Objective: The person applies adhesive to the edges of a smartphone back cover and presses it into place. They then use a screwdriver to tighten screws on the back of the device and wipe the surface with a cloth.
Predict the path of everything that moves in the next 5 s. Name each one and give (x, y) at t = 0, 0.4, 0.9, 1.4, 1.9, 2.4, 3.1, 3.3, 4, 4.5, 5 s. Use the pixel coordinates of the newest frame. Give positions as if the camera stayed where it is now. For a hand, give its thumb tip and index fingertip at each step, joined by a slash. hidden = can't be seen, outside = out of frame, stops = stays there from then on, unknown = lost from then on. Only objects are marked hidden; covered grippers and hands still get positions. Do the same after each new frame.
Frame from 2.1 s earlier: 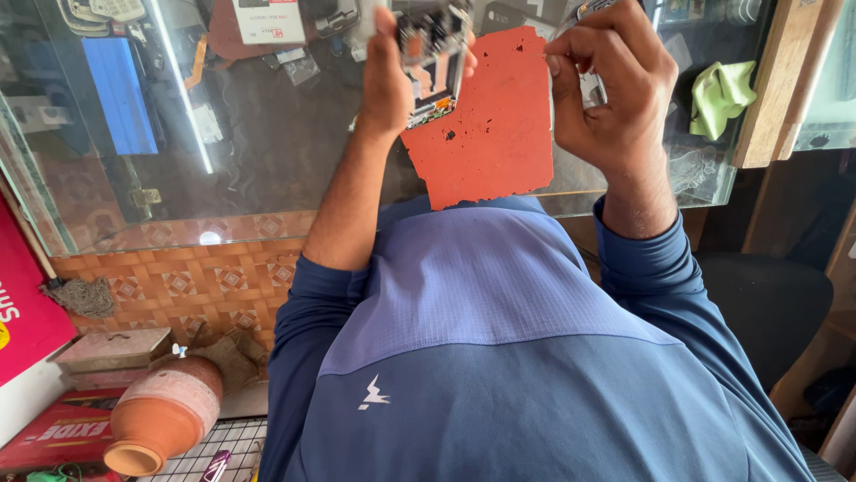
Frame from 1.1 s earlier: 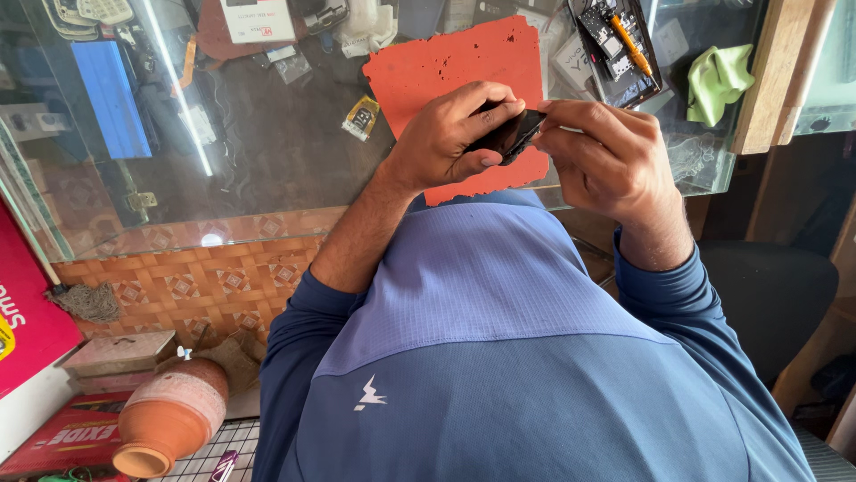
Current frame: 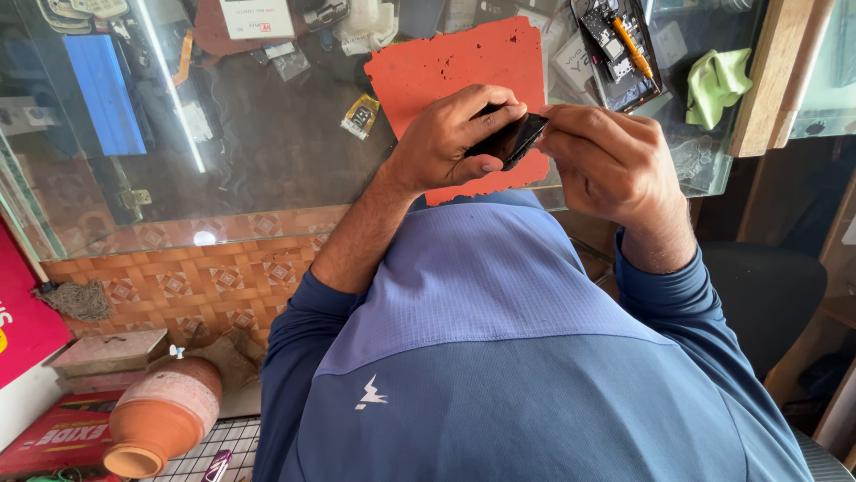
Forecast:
opened black smartphone: (510, 139) (511, 139) (509, 137) (509, 139) (511, 139) (510, 137) (475, 121) (461, 110) (457, 120) stops
left hand: (498, 174)/(527, 106) (495, 175)/(526, 107) (490, 173)/(522, 107) (491, 174)/(522, 107) (492, 175)/(524, 107) (491, 173)/(523, 107) (450, 158)/(464, 91) (510, 147)/(469, 113) (499, 135)/(455, 99) (494, 137)/(457, 100) (493, 134)/(456, 113)
right hand: (559, 144)/(549, 143) (568, 138)/(560, 139) (555, 140)/(554, 145) (551, 140)/(549, 144) (551, 142)/(548, 149) (560, 141)/(548, 142) (523, 140)/(526, 136) (511, 134)/(516, 135) (491, 128)/(509, 134) (510, 131)/(521, 129) (507, 131)/(514, 130)

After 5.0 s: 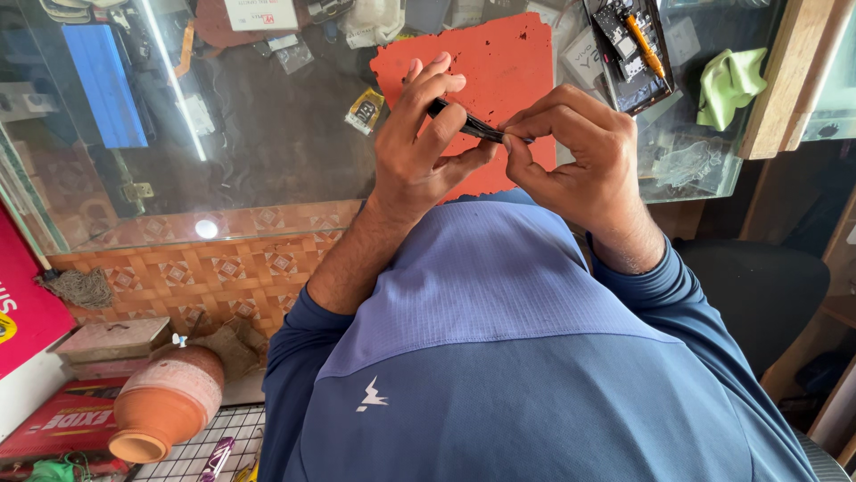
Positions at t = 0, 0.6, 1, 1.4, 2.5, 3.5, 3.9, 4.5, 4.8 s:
opened black smartphone: (465, 120) (468, 119) (466, 120) (466, 121) (468, 124) (442, 107) (443, 116) (442, 122) (449, 93)
grimy squeeze bottle with nozzle: hidden hidden hidden hidden hidden hidden hidden outside (670, 74)
small thin metal blade: hidden hidden (506, 136) (515, 140) (508, 137) (551, 110) stops
left hand: (498, 136)/(460, 114) (504, 141)/(469, 118) (497, 137)/(461, 115) (497, 138)/(458, 114) (500, 135)/(469, 114) (484, 113)/(435, 92) (490, 124)/(432, 104) (480, 127)/(430, 103) (486, 106)/(439, 81)
right hand: (512, 135)/(520, 134) (514, 142)/(519, 138) (519, 141)/(519, 135) (508, 133)/(516, 133) (517, 132)/(523, 130) (710, 31)/(747, 18) unknown

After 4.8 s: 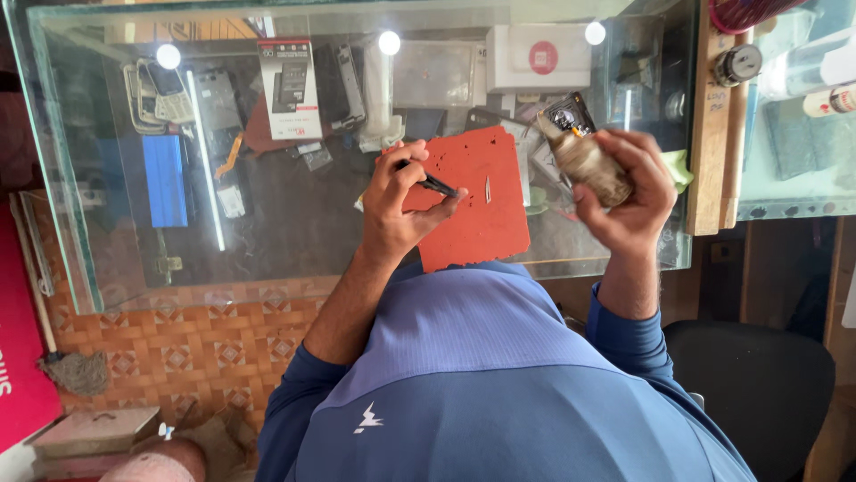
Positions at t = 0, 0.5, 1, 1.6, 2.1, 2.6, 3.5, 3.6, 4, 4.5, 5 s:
opened black smartphone: (431, 182) (433, 185) (436, 186) (428, 180) (414, 175) (416, 173) (424, 170) (425, 171) (427, 172) (429, 170) (435, 171)
grimy squeeze bottle with nozzle: (590, 166) (550, 216) (537, 215) (551, 214) (614, 126) (653, 92) stops
small thin metal blade: (487, 189) (487, 189) (487, 189) (487, 189) (487, 189) (487, 189) (485, 175) (487, 174) (463, 159) (449, 162) (459, 173)
right hand: (578, 180)/(604, 138) (535, 228)/(559, 192) (526, 226)/(546, 191) (540, 225)/(561, 193) (606, 143)/(649, 121) (624, 116)/(640, 121) (484, 181)/(496, 179) (486, 177)/(497, 174) (483, 186)/(481, 176) (465, 191)/(457, 181) (470, 192)/(477, 186)

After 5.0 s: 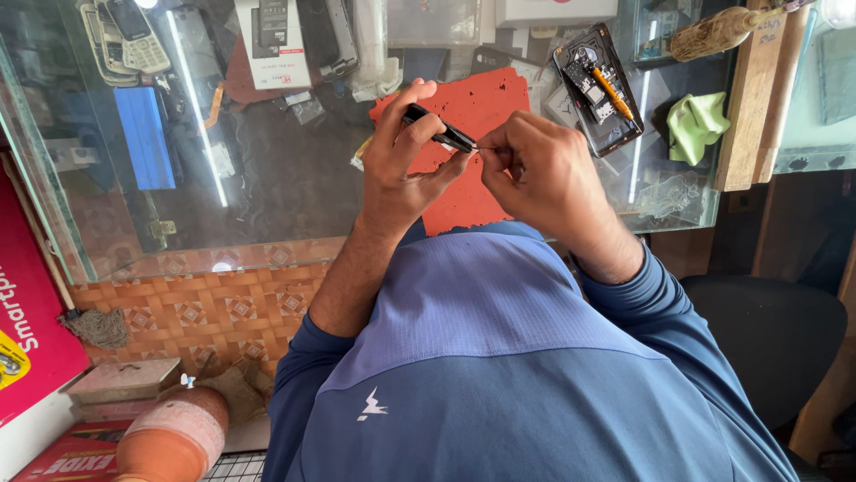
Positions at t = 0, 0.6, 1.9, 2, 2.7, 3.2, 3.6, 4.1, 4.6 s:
opened black smartphone: (445, 131) (420, 117) (399, 101) (399, 96) (411, 94) (422, 122) (423, 146) (417, 150) (442, 157)
small thin metal blade: (479, 149) (447, 135) (441, 134) (448, 130) (494, 106) (524, 91) (530, 105) stops
left hand: (468, 149)/(439, 124) (457, 142)/(412, 114) (427, 102)/(390, 83) (427, 100)/(390, 80) (428, 115)/(404, 71) (435, 155)/(420, 104) (447, 188)/(424, 128) (442, 203)/(386, 122) (392, 126)/(420, 79)
right hand: (486, 157)/(494, 150) (468, 142)/(460, 133) (453, 136)/(462, 138) (460, 131)/(467, 133) (458, 143)/(466, 145) (521, 127)/(520, 94) (454, 151)/(448, 112) (446, 148)/(438, 122) (456, 135)/(453, 117)

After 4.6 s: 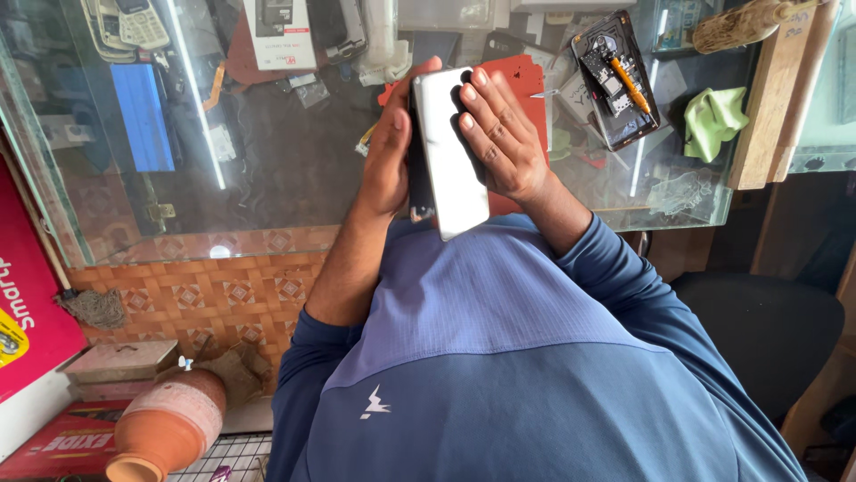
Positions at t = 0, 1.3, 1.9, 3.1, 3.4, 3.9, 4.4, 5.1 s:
opened black smartphone: (448, 151) (454, 142) (440, 136) (431, 125) (438, 125) (441, 157) (457, 128) (465, 125)
grimy squeeze bottle with nozzle: (736, 27) (648, 73) (578, 183) (584, 195) (657, 149) (688, 77) (717, 51) (776, 21)
left hand: (398, 118)/(427, 68) (466, 179)/(438, 107) (469, 177)/(440, 116) (454, 150)/(410, 91) (464, 157)/(413, 87) (462, 180)/(416, 112) (472, 159)/(429, 89) (481, 158)/(456, 74)
right hand: (463, 128)/(461, 110) (635, 84)/(687, 42) (552, 194)/(582, 140) (560, 209)/(584, 158) (653, 173)/(670, 124) (664, 80)/(713, 42) (683, 58)/(733, 25) (738, 1)/outside

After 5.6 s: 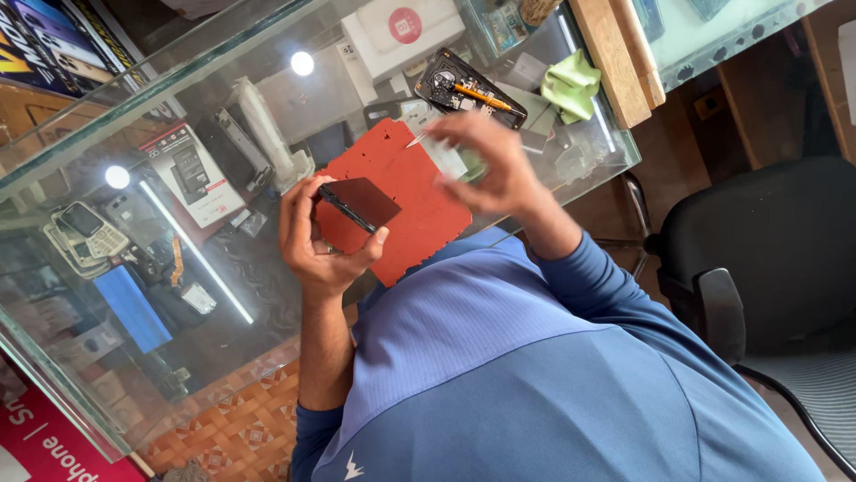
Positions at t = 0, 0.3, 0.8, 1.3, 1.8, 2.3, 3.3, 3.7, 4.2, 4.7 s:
opened black smartphone: (354, 210) (372, 215) (394, 214) (407, 210) (403, 207) (391, 207) (403, 207) (379, 210) stops
left hand: (381, 227)/(320, 177) (373, 239)/(329, 172) (393, 239)/(356, 168) (401, 236)/(370, 162) (415, 240)/(370, 164) (404, 236)/(357, 163) (347, 188)/(333, 168) (352, 186)/(330, 172) (349, 180)/(329, 168) (410, 235)/(341, 161)
right hand: (440, 175)/(437, 130) (390, 253)/(361, 197) (408, 249)/(375, 188) (416, 240)/(390, 184) (417, 234)/(393, 184) (407, 236)/(384, 183) (445, 186)/(409, 161) (407, 227)/(382, 189) (408, 227)/(384, 190) (410, 240)/(382, 179)

